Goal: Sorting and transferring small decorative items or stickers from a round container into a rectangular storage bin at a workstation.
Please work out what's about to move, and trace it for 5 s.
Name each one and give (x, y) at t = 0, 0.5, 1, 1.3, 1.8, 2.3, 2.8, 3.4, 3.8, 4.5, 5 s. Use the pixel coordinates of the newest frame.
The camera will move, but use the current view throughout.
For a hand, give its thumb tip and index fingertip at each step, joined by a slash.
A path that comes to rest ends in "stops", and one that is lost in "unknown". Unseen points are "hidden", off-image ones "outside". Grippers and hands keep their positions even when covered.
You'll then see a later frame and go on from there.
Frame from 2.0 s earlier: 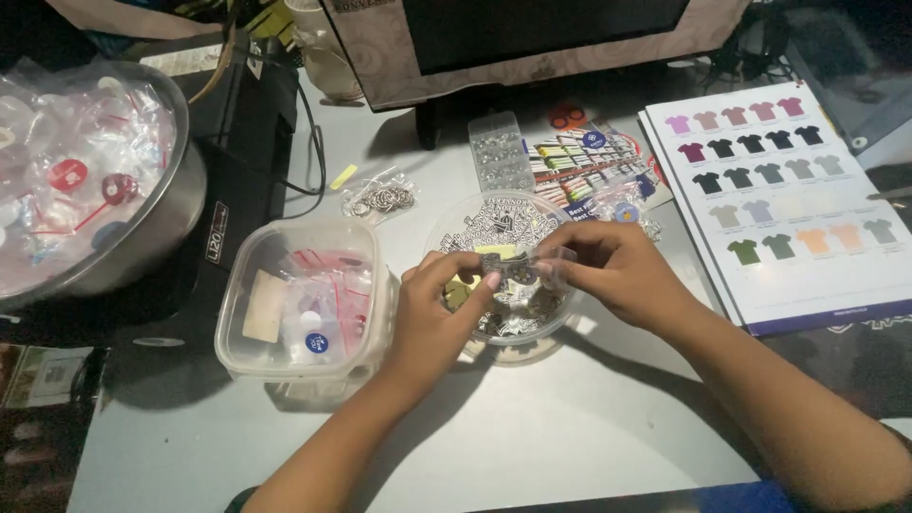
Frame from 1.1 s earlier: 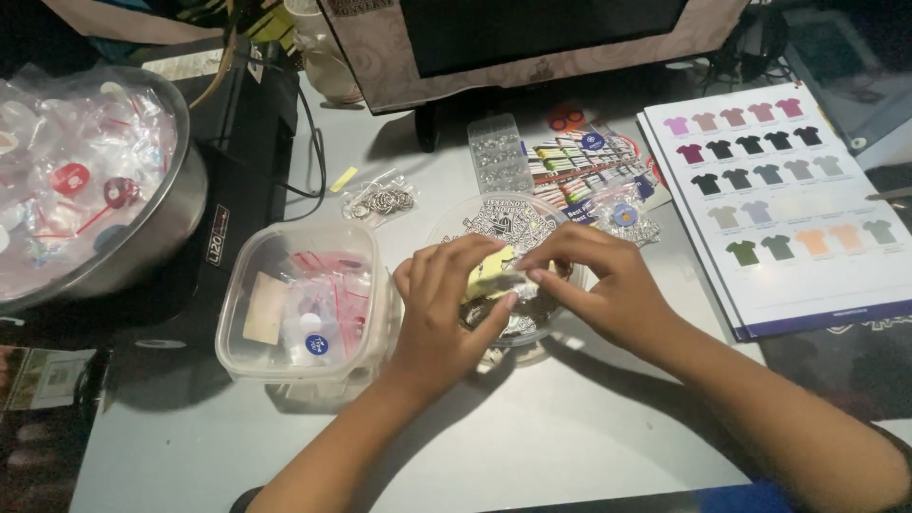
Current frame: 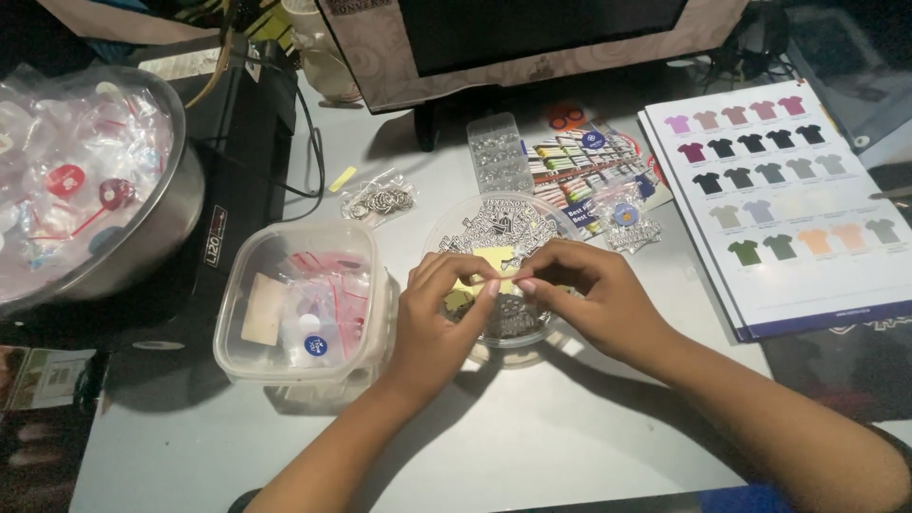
clear zip bag with purple flower badge: (509, 289) (527, 278) (521, 286) (520, 288) (514, 293) (510, 297) (514, 298) (515, 299) (539, 277) (543, 295) (666, 180)
left hand: (494, 284)/(495, 276) (506, 294)/(502, 286) (502, 289)/(501, 283) (506, 291)/(505, 284) (500, 283)/(497, 270) (501, 289)/(497, 282) (507, 293)/(506, 286) (509, 295)/(505, 289) (517, 306)/(513, 275) (521, 299)/(515, 286) (514, 310)/(522, 291)
right hand: (519, 287)/(517, 280) (526, 269)/(521, 247) (520, 285)/(524, 275) (526, 281)/(532, 269) (519, 291)/(518, 275) (514, 299)/(516, 285) (519, 294)/(523, 293) (519, 297)/(522, 294) (552, 252)/(548, 247) (533, 284)/(534, 260) (654, 171)/(684, 112)

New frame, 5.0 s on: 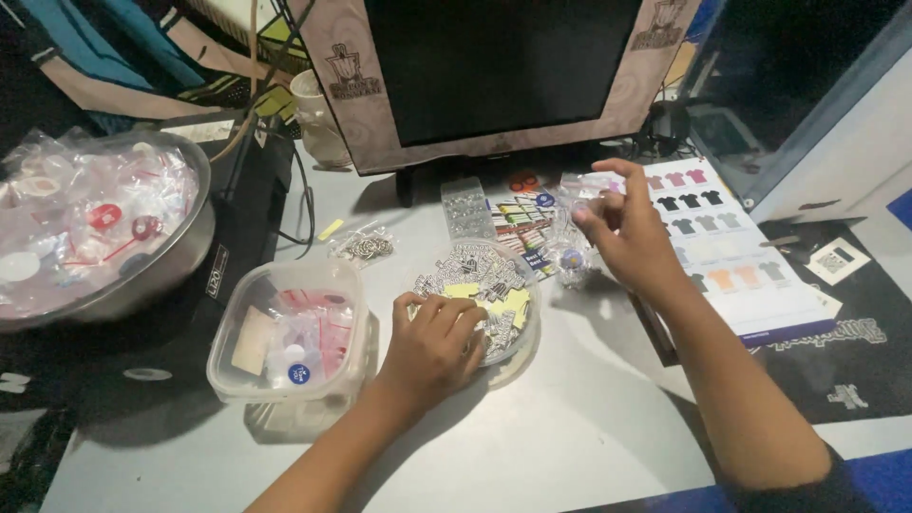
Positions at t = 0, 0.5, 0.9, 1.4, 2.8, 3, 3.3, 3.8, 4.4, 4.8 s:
clear zip bag with purple flower badge: (581, 217) (589, 242) (553, 250) stops
left hand: (479, 329)/(485, 312) (457, 301)/(464, 287) (379, 306)/(375, 299) (318, 308)/(352, 300) (492, 346)/(482, 281) (486, 338)/(474, 280) (484, 334)/(473, 280) (476, 329)/(473, 286) (478, 323)/(473, 292) (467, 315)/(460, 283)
right hand: (581, 215)/(598, 173) (588, 243)/(592, 202) (556, 335)/(543, 332) (550, 350)/(538, 349) (487, 310)/(474, 303) (492, 306)/(477, 290) (482, 315)/(484, 300) (472, 333)/(471, 313) (475, 329)/(471, 314) (495, 305)/(497, 275)

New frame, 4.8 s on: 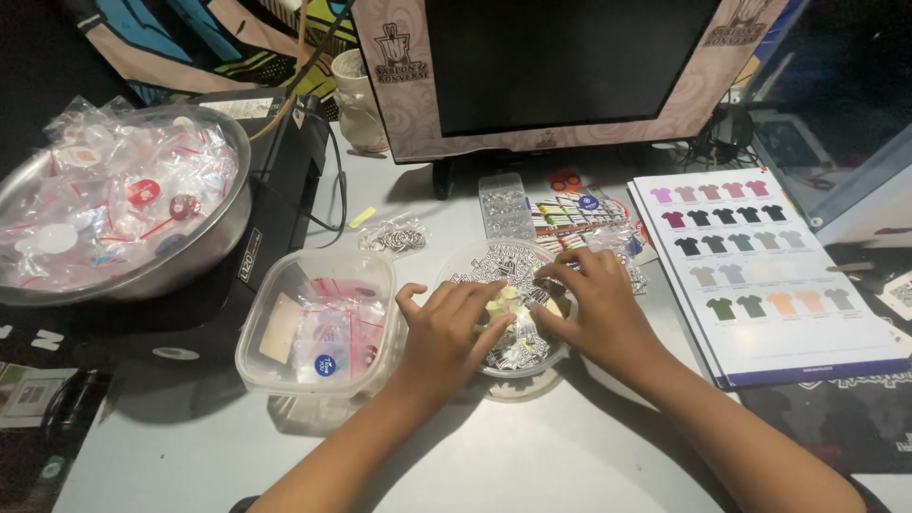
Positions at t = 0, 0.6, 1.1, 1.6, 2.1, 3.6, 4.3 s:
clear zip bag with light blue and pink badge: (499, 308) (498, 309) (499, 310) (506, 316) (505, 309) (514, 312) (518, 315)
left hand: (508, 319)/(504, 284) (509, 322)/(498, 282) (512, 323)/(503, 282) (527, 338)/(518, 284) (519, 326)/(505, 281) (518, 321)/(517, 284) (520, 323)/(524, 285)
right hand: (535, 309)/(539, 278) (536, 319)/(541, 304) (547, 298)/(542, 287) (538, 313)/(533, 286) (534, 324)/(521, 261) (539, 305)/(536, 294) (534, 309)/(532, 298)

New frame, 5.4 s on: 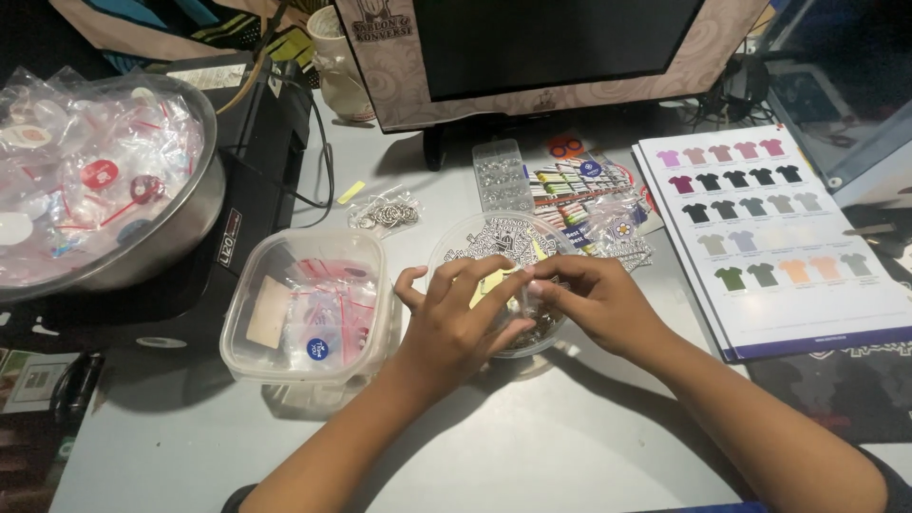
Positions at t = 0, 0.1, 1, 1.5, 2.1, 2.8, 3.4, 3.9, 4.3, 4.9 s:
black-and-white logo sticker with yellow backing: (534, 295) (533, 297) (541, 296) (555, 300) (550, 307) (558, 311) (553, 305) (550, 315) (526, 284) hidden
left hand: (526, 316)/(524, 272) (526, 319)/(524, 272) (532, 326)/(530, 273) (536, 327)/(523, 261) (532, 324)/(523, 296) (534, 324)/(534, 306) (516, 308)/(519, 298) (528, 320)/(524, 311) (495, 290)/(497, 284) (522, 309)/(524, 296)
right hand: (531, 290)/(522, 277) (528, 295)/(520, 278) (527, 307)/(523, 290) (529, 311)/(523, 290) (524, 320)/(521, 295) (534, 322)/(529, 304) (523, 321)/(518, 299) (526, 335)/(517, 308) (527, 300)/(518, 288) (523, 319)/(517, 303)

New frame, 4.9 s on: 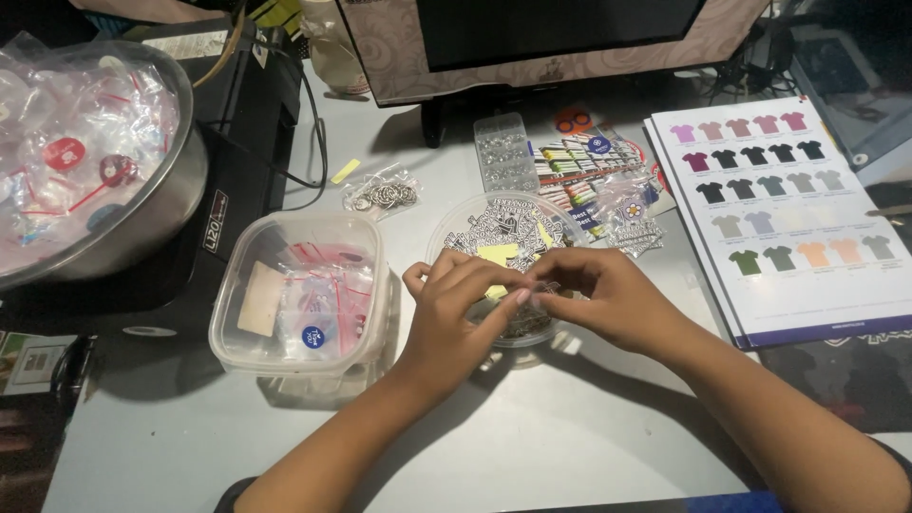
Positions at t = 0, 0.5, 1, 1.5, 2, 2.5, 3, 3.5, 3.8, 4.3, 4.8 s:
clear zip bag with light blue and pink badge: (527, 292) (528, 285) (527, 289) (527, 289) (534, 293) (528, 293) (528, 290) (524, 275) (517, 277) (513, 296) (495, 288)
left hand: (528, 297)/(530, 283) (522, 293)/(512, 272) (511, 280)/(503, 271) (522, 296)/(510, 275) (528, 289)/(537, 262) (512, 278)/(529, 263) (514, 279)/(521, 262) (498, 270)/(502, 262) (537, 303)/(501, 217) (539, 313)/(526, 258) (512, 294)/(505, 257)
right hand: (529, 307)/(522, 290) (535, 288)/(538, 277) (540, 292)/(533, 285) (534, 301)/(544, 289) (540, 284)/(560, 280) (533, 303)/(546, 268) (542, 293)/(541, 284) (541, 277)/(539, 268) (532, 288)/(529, 255) (529, 292)/(537, 275) (542, 283)/(545, 263)

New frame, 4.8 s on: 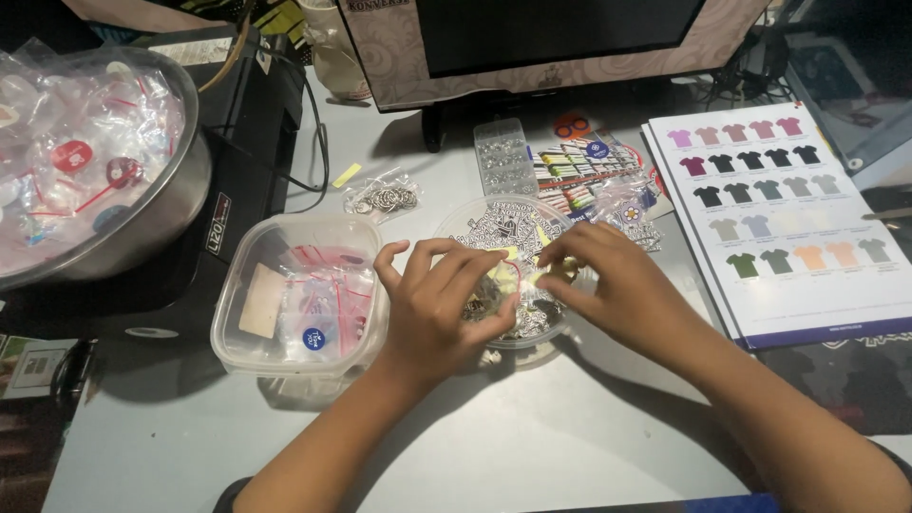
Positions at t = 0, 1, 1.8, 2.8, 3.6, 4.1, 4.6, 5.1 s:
clear zip bag with light blue and pink badge: (494, 289) (500, 287) (499, 287) (505, 286) (514, 286) stops
right hand: (541, 285)/(544, 265) (545, 298)/(548, 263) (545, 273)/(553, 262) (541, 266)/(529, 252) (536, 274)/(535, 258) (537, 276)/(537, 255) (539, 273)/(545, 254) (537, 277)/(539, 259)

